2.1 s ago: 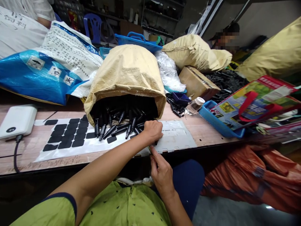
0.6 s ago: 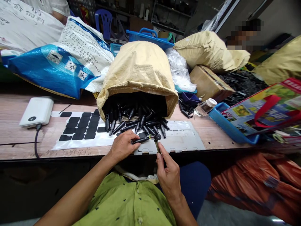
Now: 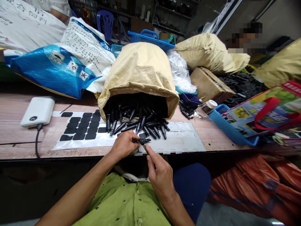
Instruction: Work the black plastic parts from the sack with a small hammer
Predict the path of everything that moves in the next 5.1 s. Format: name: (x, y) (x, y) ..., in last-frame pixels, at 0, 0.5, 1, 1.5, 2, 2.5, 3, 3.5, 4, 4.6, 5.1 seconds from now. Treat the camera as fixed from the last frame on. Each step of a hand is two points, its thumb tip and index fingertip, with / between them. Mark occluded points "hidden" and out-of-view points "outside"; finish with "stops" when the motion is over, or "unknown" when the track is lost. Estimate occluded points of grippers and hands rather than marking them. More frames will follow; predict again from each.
small hammer with yellow tip: (144, 145) (156, 144) (160, 143) stops
black tapered plastic part: (140, 141) (142, 141) (139, 174) hidden hidden hidden hidden hidden hidden hidden hidden
black tapered plastic part: (108, 124) (108, 124) (108, 124) (108, 124) (109, 122) (109, 123) (109, 123) (108, 123) (109, 123) (106, 126) (109, 133)
left hand: (139, 144)/(142, 142) (140, 144)/(141, 140) (132, 175)/(135, 171) (139, 174)/(141, 168) (110, 126)/(107, 128) (108, 128)/(104, 126) (109, 128)/(105, 125) (109, 128)/(106, 124) (110, 129)/(106, 125) (107, 129)/(103, 126) (111, 139)/(109, 134)
right hand: (151, 157)/(148, 144) (160, 157)/(157, 144) (163, 155)/(162, 144) stops

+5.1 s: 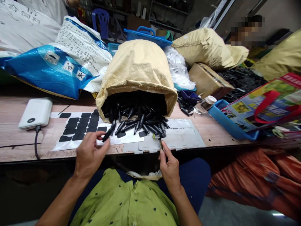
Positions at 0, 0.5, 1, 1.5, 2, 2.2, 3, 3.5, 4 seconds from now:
small hammer with yellow tip: (161, 139) (160, 140) (152, 144) (146, 144) (144, 145) (141, 146) (161, 141) stops
black tapered plastic part: (109, 132) (140, 141) (140, 141) (137, 142) (137, 141) (138, 141) (139, 141) (147, 162) hidden
left hand: (111, 138)/(108, 134) (138, 143)/(139, 139) (138, 143)/(138, 140) (138, 143)/(139, 140) (138, 142)/(139, 141) (138, 142)/(139, 141) (138, 143)/(138, 141) (141, 162)/(144, 159) unknown
right hand: (162, 152)/(162, 141) (162, 152)/(162, 141) (154, 158)/(154, 145) (150, 158)/(147, 145) (148, 159)/(146, 144) (147, 159)/(144, 145) (162, 153)/(162, 142) stops

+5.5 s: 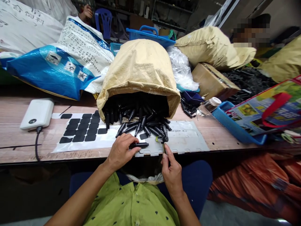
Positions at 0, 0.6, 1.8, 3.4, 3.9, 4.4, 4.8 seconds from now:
small hammer with yellow tip: (164, 143) (149, 148) (163, 143) (160, 148) stops
black tapered plastic part: (139, 145) (137, 146) (141, 151) (136, 155) (148, 178) hidden hidden
left hand: (139, 146)/(139, 143) (139, 147)/(140, 143) (140, 152)/(139, 152) (138, 153)/(134, 157) (145, 178)/(146, 174) unknown
right hand: (165, 156)/(165, 144) (154, 162)/(152, 148) (164, 156)/(164, 145) (161, 156)/(162, 143) stops

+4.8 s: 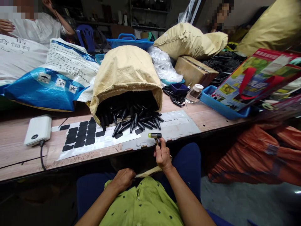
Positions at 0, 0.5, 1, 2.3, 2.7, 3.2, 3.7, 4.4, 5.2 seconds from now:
small hammer with yellow tip: (156, 138) (156, 138) (157, 138) (157, 138) (157, 138) (157, 139) (154, 141) (142, 138) (157, 135)
black tapered plastic part: (117, 129) (117, 129) (116, 128) (135, 138) (136, 139) (135, 138) (136, 137) (135, 138) (137, 141)
left hand: (131, 179)/(133, 182) (135, 160)/(137, 157) (115, 134)/(116, 125) (138, 139)/(137, 136) (138, 139)/(137, 135) (138, 139)/(136, 135) (137, 139)/(136, 136) (137, 139)/(137, 137) (139, 140)/(138, 140)
right hand: (157, 146)/(158, 135) (157, 147)/(158, 135) (157, 147)/(158, 135) (157, 147)/(158, 136) (157, 146)/(158, 135) (157, 146)/(158, 136) (155, 151)/(154, 141) (149, 150)/(143, 140) (160, 145)/(158, 135)

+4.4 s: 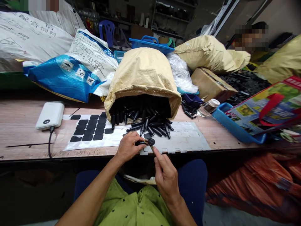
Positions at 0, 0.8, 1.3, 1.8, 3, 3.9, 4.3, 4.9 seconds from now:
small hammer with yellow tip: (152, 146) (166, 144) (166, 144) (167, 144) (167, 145) (149, 145) (160, 142) (164, 142)
black tapered plastic part: (142, 143) (145, 146) (151, 180) hidden hidden hidden hidden hidden
black tapered plastic part: (134, 129) (134, 129) (134, 129) (134, 129) (142, 141) (140, 141) (142, 141) (145, 143)
left hand: (144, 144)/(145, 142) (147, 146)/(145, 145) (151, 180)/(152, 177) (154, 187)/(158, 177) (142, 142)/(140, 139) (143, 143)/(144, 140) (143, 143)/(143, 141) (146, 144)/(145, 142)
right hand: (157, 160)/(153, 147) (167, 156)/(167, 145) (167, 156)/(168, 146) (167, 156)/(168, 146) (167, 157)/(168, 146) (155, 158)/(152, 145) (162, 156)/(161, 144) (166, 154)/(166, 144)

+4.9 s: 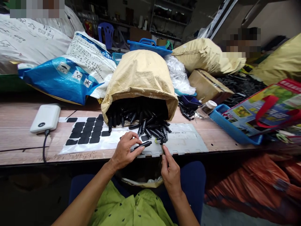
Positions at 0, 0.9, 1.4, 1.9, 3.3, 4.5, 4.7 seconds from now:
small hammer with yellow tip: (162, 144) (163, 145) (163, 145) (162, 145) (151, 145) (161, 144) (160, 144)
black tapered plastic part: (144, 126) (144, 126) (144, 126) (145, 141) (138, 143) (141, 153) (147, 169)
left hand: (143, 146)/(142, 144) (139, 174)/(141, 167) (147, 128)/(143, 128) (145, 142)/(144, 140) (139, 145)/(140, 143) (143, 153)/(140, 154) (148, 171)/(147, 170)
right hand: (163, 156)/(163, 145) (163, 156)/(164, 146) (164, 157)/(164, 146) (164, 157)/(164, 146) (155, 160)/(152, 147) (163, 156)/(162, 145) (162, 156)/(162, 145)

